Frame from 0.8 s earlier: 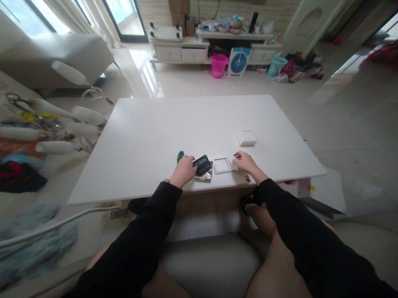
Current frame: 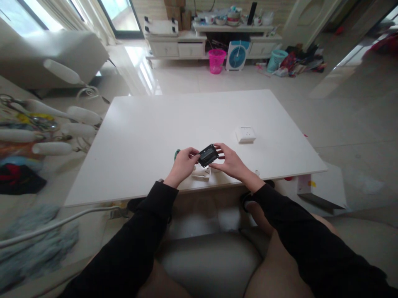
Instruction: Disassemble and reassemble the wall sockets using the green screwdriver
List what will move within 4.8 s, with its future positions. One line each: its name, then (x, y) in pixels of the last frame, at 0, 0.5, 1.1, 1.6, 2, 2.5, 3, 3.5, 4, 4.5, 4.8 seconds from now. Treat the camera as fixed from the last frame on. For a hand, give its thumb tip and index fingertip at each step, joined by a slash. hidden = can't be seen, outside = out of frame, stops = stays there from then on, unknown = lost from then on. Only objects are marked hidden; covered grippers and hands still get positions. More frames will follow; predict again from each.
black square socket module: (208, 155) (217, 154) (230, 146) stops
open beige socket back box: (201, 172) (201, 172) (202, 170) (204, 169) (205, 162) (200, 154) (203, 160) (199, 155) (200, 154) (205, 151) (210, 152)
left hand: (199, 156)/(200, 156) (206, 159)/(212, 159) (196, 178)/(201, 156) (197, 176)/(202, 163) (200, 174)/(202, 156) (206, 166)/(193, 153) (195, 149)/(205, 151) (188, 147)/(199, 146) (190, 146)/(202, 145) (194, 154)/(200, 149) (184, 155)/(183, 146)
right hand: (209, 165)/(211, 148) (218, 150)/(222, 146) (232, 146)/(234, 142) unknown

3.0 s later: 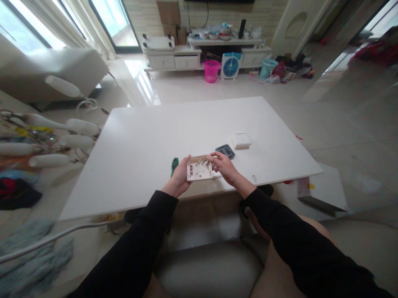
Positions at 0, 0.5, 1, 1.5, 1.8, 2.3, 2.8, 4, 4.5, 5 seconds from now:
open beige socket back box: (200, 168) (195, 164) (196, 162) (201, 159) (206, 159) (196, 174) (195, 173) (198, 170) stops
left hand: (192, 157)/(202, 158) (185, 155)/(195, 154) (186, 154)/(198, 152) (191, 161)/(197, 156) (182, 163)/(180, 154) (184, 159)/(180, 152) (183, 160)/(183, 153) (196, 164)/(198, 164) (205, 168)/(206, 170) (205, 168)/(206, 168)
right hand: (206, 157)/(208, 158) (208, 155)/(208, 158) (204, 159)/(207, 159) (210, 153)/(212, 156) (211, 156)/(215, 159) (202, 168)/(205, 170) (199, 174)/(201, 166) (199, 172)/(197, 170) (202, 176)/(201, 175) (205, 169)/(205, 170)

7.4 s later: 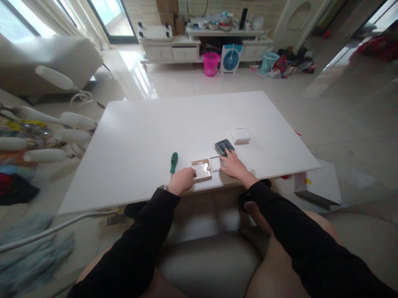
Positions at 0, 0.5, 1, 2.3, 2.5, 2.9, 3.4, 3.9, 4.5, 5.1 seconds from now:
black square socket module: (225, 147) (223, 145) (223, 144) (205, 153) (204, 153) (203, 151) (204, 153) (204, 153) (204, 150) (202, 168)
left hand: (192, 179)/(195, 178) (193, 180)/(195, 178) (195, 175)/(196, 172) (195, 147)/(199, 145) (193, 148)/(197, 144) (194, 153)/(204, 159) (195, 154)/(206, 162) (194, 155)/(203, 162) (192, 152)/(201, 160) (191, 180)/(194, 166)
right hand: (222, 167)/(220, 157) (221, 166)/(221, 155) (222, 153)/(221, 145) (217, 155)/(214, 148) (214, 154)/(213, 148) (211, 148)/(217, 152) (211, 149)/(217, 149) (211, 149)/(217, 149) (211, 151)/(214, 145) (208, 166)/(208, 162)

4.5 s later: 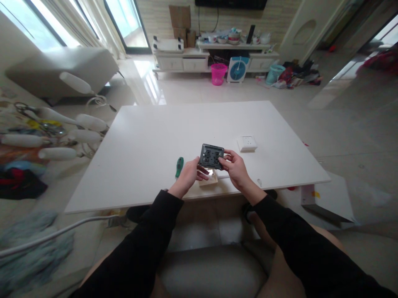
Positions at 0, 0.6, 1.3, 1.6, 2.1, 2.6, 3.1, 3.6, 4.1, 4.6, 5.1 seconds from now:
black square socket module: (211, 156) (208, 174) stops
green screwdriver: (180, 166) (180, 166) (180, 166) (180, 166) (182, 166) (191, 161) (182, 152) (175, 149) (183, 151) stops
small dark screw: hidden (242, 171) (242, 171) (242, 171) (242, 172) (241, 172) (240, 171) (218, 164) stops
left hand: (199, 158)/(207, 167) (196, 186)/(199, 172) (197, 191)/(201, 176) (194, 179)/(196, 171) (179, 178)/(176, 176) (189, 173)/(187, 172) (192, 163)/(187, 158) (186, 143)/(184, 150) (193, 146)/(190, 150) (195, 147)/(191, 150) (196, 147)/(191, 150)
right hand: (218, 158)/(220, 152) (213, 173)/(213, 168) (216, 175)/(213, 168) (217, 175)/(213, 171) (233, 169)/(229, 169) (245, 171)/(243, 171) (244, 169)/(243, 169) (218, 162)/(222, 161) stops

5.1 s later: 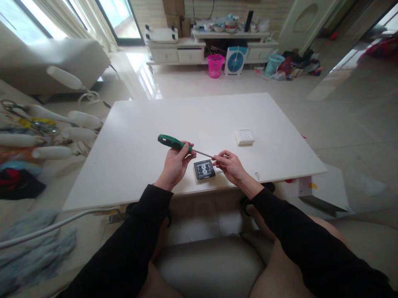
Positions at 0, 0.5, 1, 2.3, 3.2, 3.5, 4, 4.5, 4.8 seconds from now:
black square socket module: (205, 169) (205, 169) (205, 170) (201, 173) (199, 175) stops
open beige socket back box: (205, 179) (205, 179) (205, 180) (201, 183) (198, 185) stops
green screwdriver: (175, 144) (175, 143) (177, 143) (176, 142) (183, 146) (192, 151) (195, 155) stops
small dark screw: (214, 158) (212, 160) (208, 162) (207, 167) (204, 168) hidden hidden hidden hidden
left hand: (192, 142)/(187, 144) (193, 144)/(189, 145) (195, 146)/(193, 146) (192, 147)/(189, 147) (198, 154)/(196, 155) (204, 160)/(201, 161) (206, 162)/(203, 163) stops
right hand: (213, 157)/(219, 158) (214, 159)/(216, 158) (212, 179)/(209, 160) (207, 184)/(205, 164) (205, 187)/(203, 169) stops

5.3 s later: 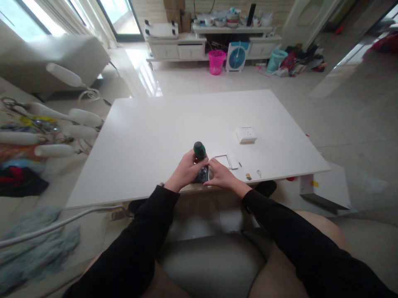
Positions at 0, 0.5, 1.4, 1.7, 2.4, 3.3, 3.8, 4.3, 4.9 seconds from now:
green screwdriver: (200, 152) (200, 151) (205, 154) (203, 154) (205, 155) (207, 153) (204, 152) (208, 154) (203, 152)

